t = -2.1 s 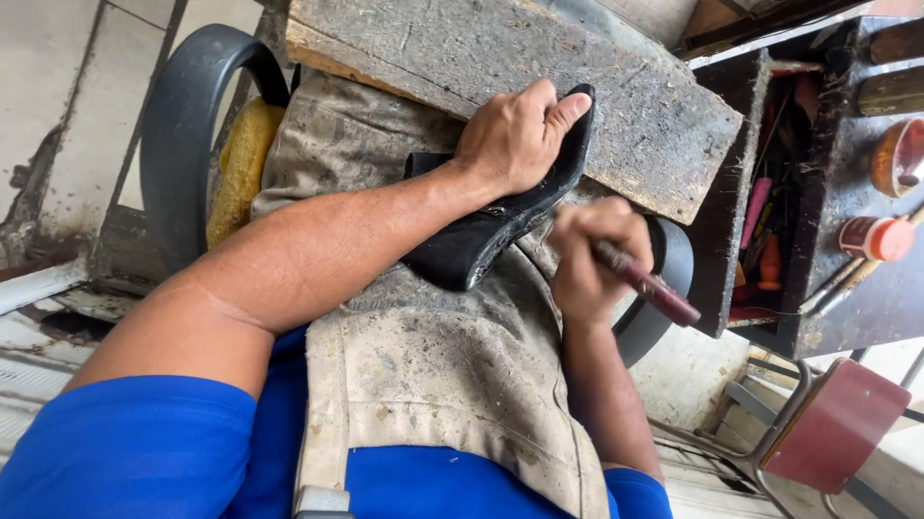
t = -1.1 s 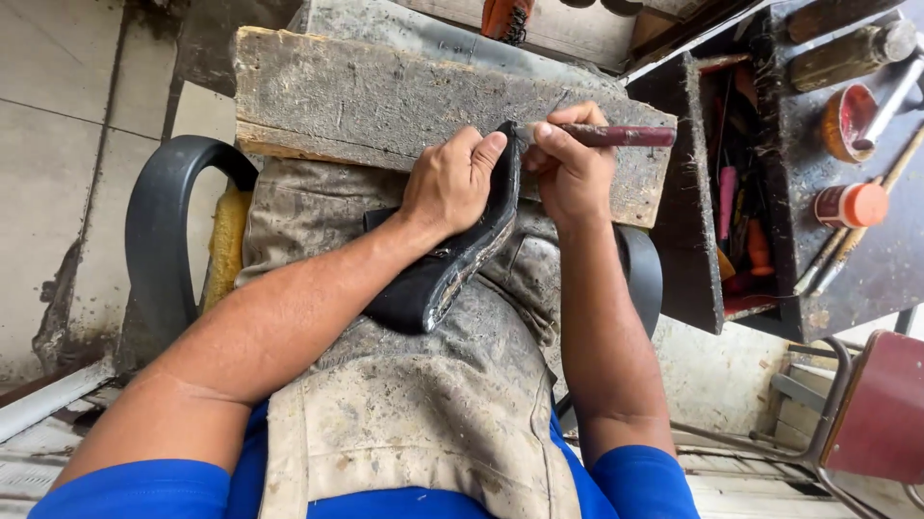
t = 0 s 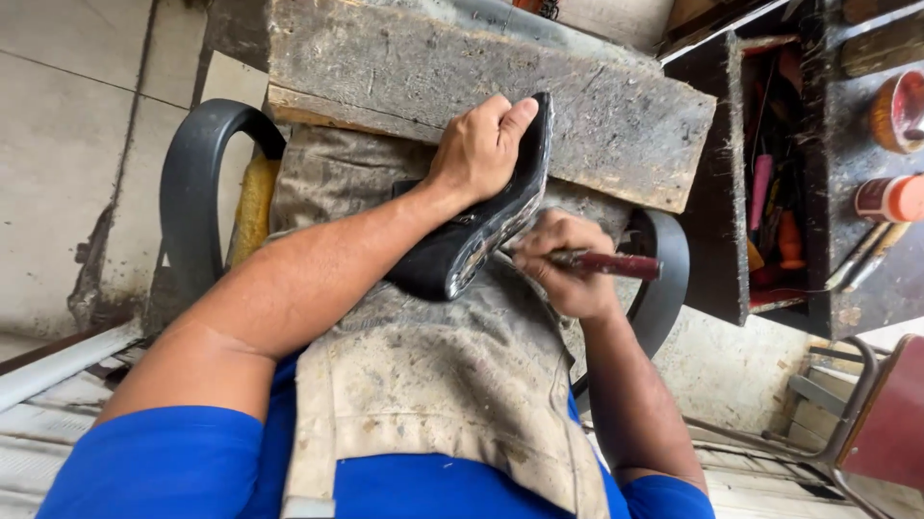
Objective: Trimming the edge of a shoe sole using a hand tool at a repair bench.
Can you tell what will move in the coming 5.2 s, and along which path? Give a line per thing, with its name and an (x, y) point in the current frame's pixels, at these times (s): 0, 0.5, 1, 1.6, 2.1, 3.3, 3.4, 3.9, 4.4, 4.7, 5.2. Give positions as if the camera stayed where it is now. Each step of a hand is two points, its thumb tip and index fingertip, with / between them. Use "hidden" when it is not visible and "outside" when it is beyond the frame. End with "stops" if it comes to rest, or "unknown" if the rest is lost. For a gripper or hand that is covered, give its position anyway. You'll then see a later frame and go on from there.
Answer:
black ankle boot: (479, 226) (428, 247) (421, 250) (425, 253) (390, 254) (385, 262) (390, 256) (424, 206) (472, 176) (468, 176) (465, 177)
knife with dark red handle: (589, 262) (512, 247) (482, 305) (495, 237) (503, 203) (480, 251) (482, 253) (588, 186) (569, 115) (556, 95) (545, 91)
left hand: (527, 104)/(508, 138) (449, 136)/(453, 164) (433, 146)/(445, 174) (455, 156)/(453, 176) (405, 310)/(367, 229) (409, 306)/(380, 246) (409, 305)/(380, 249) (387, 233)/(409, 152) (443, 174)/(465, 93) (446, 174)/(446, 104) (445, 177)/(448, 108)
right hand: (518, 254)/(536, 251) (441, 256)/(460, 243) (393, 316)/(413, 305) (424, 260)/(433, 251) (430, 202)/(449, 189) (402, 278)/(420, 267) (401, 290)/(417, 280) (535, 191)/(545, 173) (503, 104)/(523, 96) (473, 95)/(496, 90) (463, 107)/(483, 96)

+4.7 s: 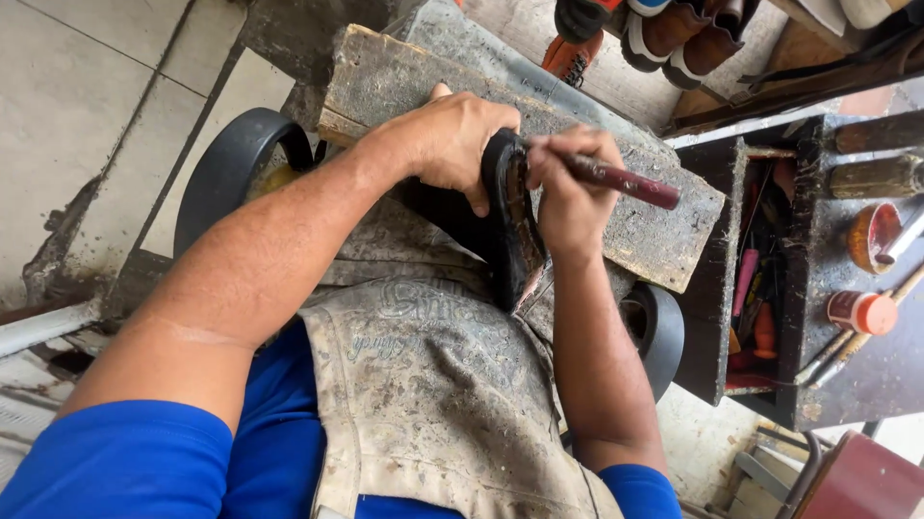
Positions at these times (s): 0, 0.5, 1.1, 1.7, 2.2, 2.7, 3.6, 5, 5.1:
black ankle boot: (500, 226) (496, 227) (489, 231) (492, 231) (484, 238) (518, 267) (505, 272) (504, 268) (508, 264)
knife with dark red handle: (603, 174) (597, 170) (584, 201) (590, 194) (689, 284) (711, 261) (632, 303) (584, 444) (626, 406)
left hand: (479, 220)/(492, 156) (479, 224)/(493, 160) (473, 227)/(489, 166) (474, 227)/(494, 165) (460, 189)/(516, 145) (626, 97)/(575, 162) (590, 134)/(541, 158) (597, 138)/(545, 160) (596, 140)/(546, 161)
right hand: (525, 157)/(549, 157) (516, 166)/(538, 162) (508, 204)/(521, 207) (515, 220)/(526, 221) (613, 288)/(630, 273) (626, 224)/(645, 217) (551, 300)/(571, 296) (505, 396)/(501, 401) (566, 392)/(531, 376)

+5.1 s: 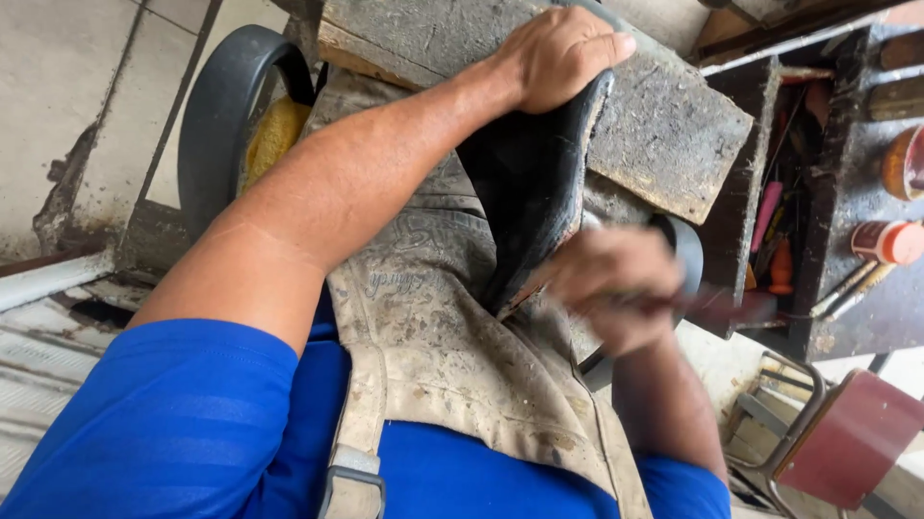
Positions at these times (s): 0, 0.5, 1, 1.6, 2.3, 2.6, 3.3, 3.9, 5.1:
black ankle boot: (534, 190) (536, 196) (527, 199) (516, 192) (523, 191) (524, 193) (534, 199) (536, 206) (572, 139)
knife with dark red handle: (671, 303) (688, 217) (733, 186) (671, 144) (701, 197) (707, 242) (718, 275) (709, 95) (646, 226)
left hand: (631, 46)/(576, 74) (626, 51)/(572, 70) (597, 45)/(592, 81) (576, 41)/(579, 71) (581, 41)/(584, 74) (582, 46)/(587, 80) (601, 43)/(596, 88) (618, 48)/(580, 90) (522, 169)/(529, 145)
right hand: (609, 291)/(570, 285) (599, 227)/(605, 221) (648, 178)/(676, 166) (609, 141)/(625, 137) (610, 229)/(630, 217) (617, 273)/(639, 259) (628, 272)/(637, 268) (610, 93)/(641, 103) (585, 181)/(599, 183)

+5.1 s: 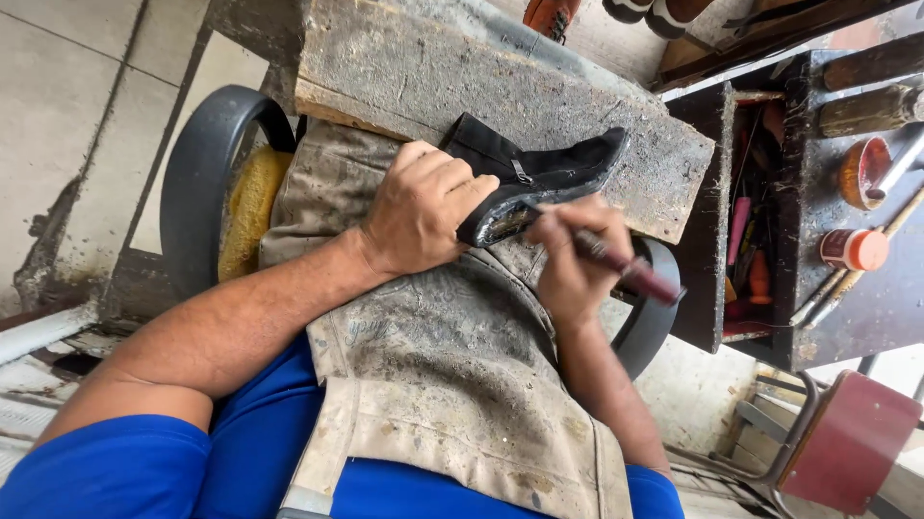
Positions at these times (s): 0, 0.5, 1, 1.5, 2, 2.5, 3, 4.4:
black ankle boot: (531, 176) (542, 182) (566, 180) (579, 184) (573, 184) (550, 205) (558, 205) (561, 209)
knife with dark red handle: (609, 255) (630, 280) (670, 272) (701, 253) (682, 255) (697, 263) (668, 261) (711, 202)
left hand: (486, 206)/(491, 184) (504, 206)/(506, 210) (521, 197)/(517, 223) (528, 198)/(526, 211) (533, 204)/(523, 207) (495, 228)/(501, 238) (496, 232)/(504, 243) (499, 238)/(500, 242)
right hand: (548, 214)/(561, 216) (559, 240)/(571, 240) (591, 238)/(606, 234) (610, 236)/(622, 231) (591, 234)/(611, 229) (636, 237)/(651, 239) (597, 233)/(611, 240) (644, 178)/(658, 182)

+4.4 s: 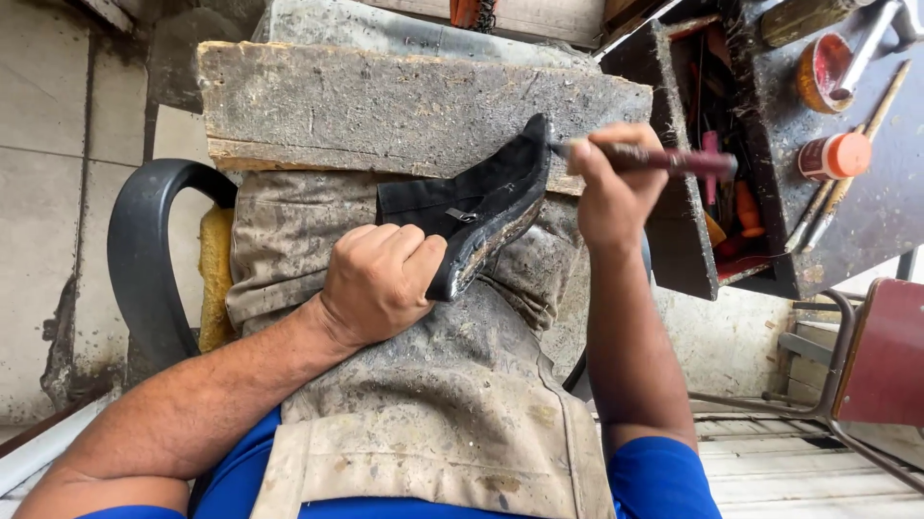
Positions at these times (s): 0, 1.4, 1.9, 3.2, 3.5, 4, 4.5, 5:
black ankle boot: (484, 205) (483, 208) (479, 206) (473, 203) (424, 227) (412, 296) (435, 292) (431, 274)
knife with dark red handle: (642, 157) (624, 211) (628, 230) (519, 356) (690, 280) (555, 303) (573, 242) (612, 310)
left hand: (428, 250)/(433, 252) (430, 247)/(429, 257) (430, 248)/(434, 256) (420, 237)/(414, 255) (359, 241)/(349, 205) (347, 199)/(412, 164) (429, 152)/(417, 168) (413, 143)/(414, 156)
right hand: (570, 149)/(586, 150) (556, 203)/(571, 198) (549, 211)/(561, 215) (441, 331)/(460, 339) (602, 273)/(614, 253) (520, 320)/(522, 303) (501, 288)/(511, 275) (528, 346)/(536, 339)

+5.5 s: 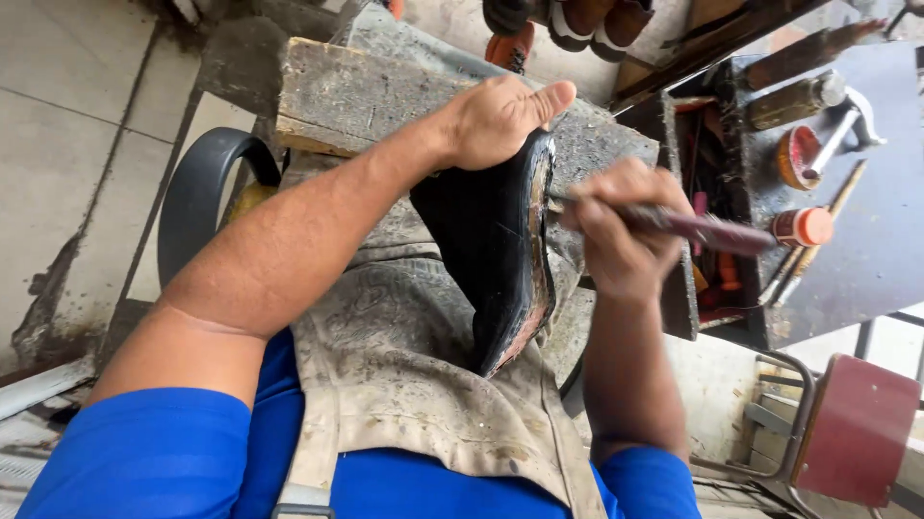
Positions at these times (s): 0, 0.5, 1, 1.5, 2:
black ankle boot: (498, 242) (483, 247) (477, 246) (450, 202) (466, 222)
knife with dark red handle: (661, 219) (627, 235) (607, 317) (648, 315) (621, 219)
left hand: (575, 86)/(509, 129) (555, 113)/(494, 149) (542, 124)/(492, 138) (488, 77)/(478, 85) (460, 197)/(465, 143)
right hand: (582, 211)/(599, 194) (548, 262)/(560, 250) (538, 323)/(530, 317) (583, 323)/(593, 321) (595, 217)/(595, 199)

